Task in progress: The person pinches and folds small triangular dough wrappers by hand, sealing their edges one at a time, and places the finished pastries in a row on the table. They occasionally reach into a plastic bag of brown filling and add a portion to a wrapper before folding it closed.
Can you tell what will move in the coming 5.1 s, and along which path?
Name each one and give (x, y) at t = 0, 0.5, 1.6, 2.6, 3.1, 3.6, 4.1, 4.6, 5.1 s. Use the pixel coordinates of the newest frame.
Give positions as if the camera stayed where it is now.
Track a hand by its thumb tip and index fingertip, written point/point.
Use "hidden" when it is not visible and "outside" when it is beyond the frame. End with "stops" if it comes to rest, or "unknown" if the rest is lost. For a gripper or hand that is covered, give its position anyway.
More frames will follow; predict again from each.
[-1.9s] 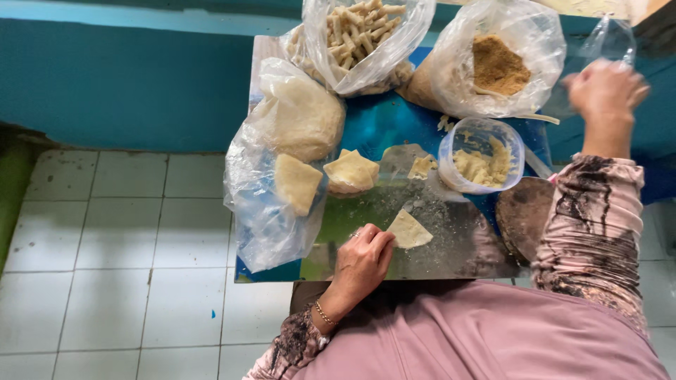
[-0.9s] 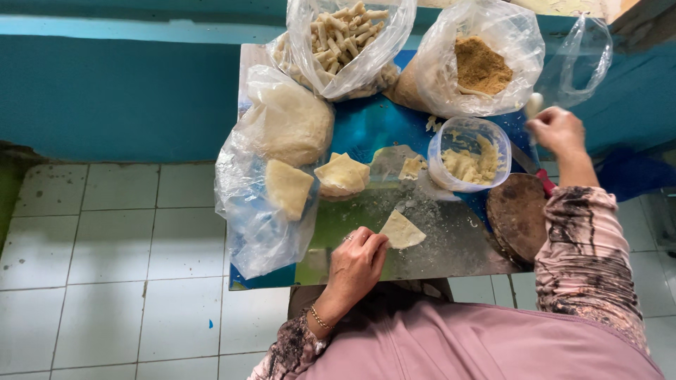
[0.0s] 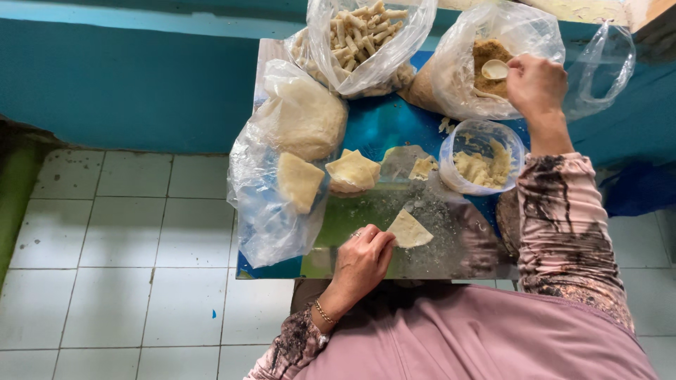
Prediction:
white plastic spoon: (501, 70) (483, 62) (478, 89) (427, 217) (416, 224) (414, 226) (475, 185) (493, 81) (492, 82)
left hand: (393, 245)/(390, 241) (391, 243)/(388, 239) (393, 243)/(390, 240) (385, 237)/(388, 229) (390, 243)/(400, 228) (394, 244)/(400, 232) (397, 245)/(399, 237) (387, 234)/(383, 235) (387, 235)/(382, 235)
right hand: (510, 65)/(504, 61) (512, 61)/(506, 58) (475, 91)/(488, 88) (450, 216)/(447, 207) (434, 232)/(429, 220) (435, 232)/(429, 220) (496, 184)/(493, 178) (490, 116)/(496, 108) (422, 234)/(426, 229)

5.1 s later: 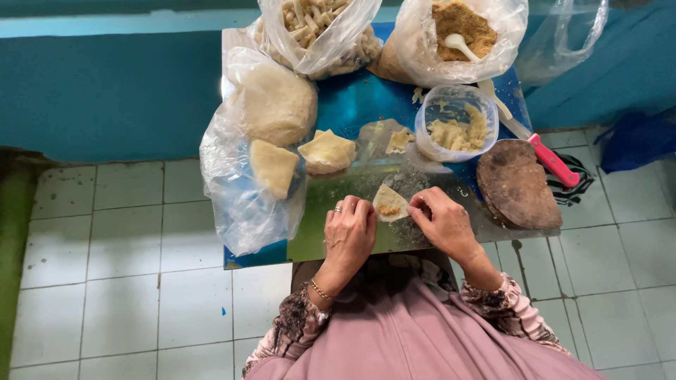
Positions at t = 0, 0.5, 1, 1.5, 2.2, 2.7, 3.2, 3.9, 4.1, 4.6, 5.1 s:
left hand: (375, 213)/(369, 214) (377, 219)/(375, 209) (376, 223)/(383, 214) (378, 209)/(380, 207) (384, 212)/(380, 210) (378, 206)/(376, 204) (378, 210)/(379, 208) (375, 211)/(380, 204) (376, 208)/(379, 203) (375, 205)/(379, 196) (375, 202)/(379, 191)
right hand: (409, 208)/(413, 203) (403, 212)/(408, 206) (398, 227)/(397, 209) (393, 211)/(390, 205) (391, 211)/(390, 202) (394, 219)/(387, 208) (389, 204)/(392, 199) (388, 203)/(389, 197) (390, 210)/(391, 199) (392, 203)/(393, 194) (399, 207)/(388, 189)

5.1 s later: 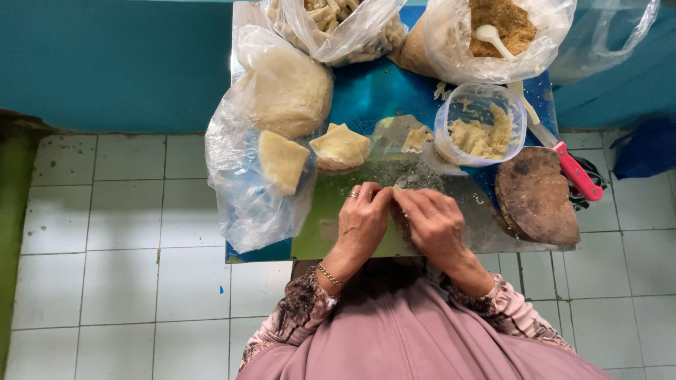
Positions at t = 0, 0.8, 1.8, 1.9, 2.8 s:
triangular dough wrapper: (340, 145) (340, 145) (374, 123) (378, 129) (389, 203)
left hand: (384, 200)/(389, 189) (383, 195)/(385, 185) (377, 187)/(376, 174) (375, 185)/(375, 172) (387, 201)/(383, 202)
right hand: (408, 207)/(399, 188) outside (388, 117)/(383, 117) (389, 127)/(386, 125) (397, 207)/(396, 200)

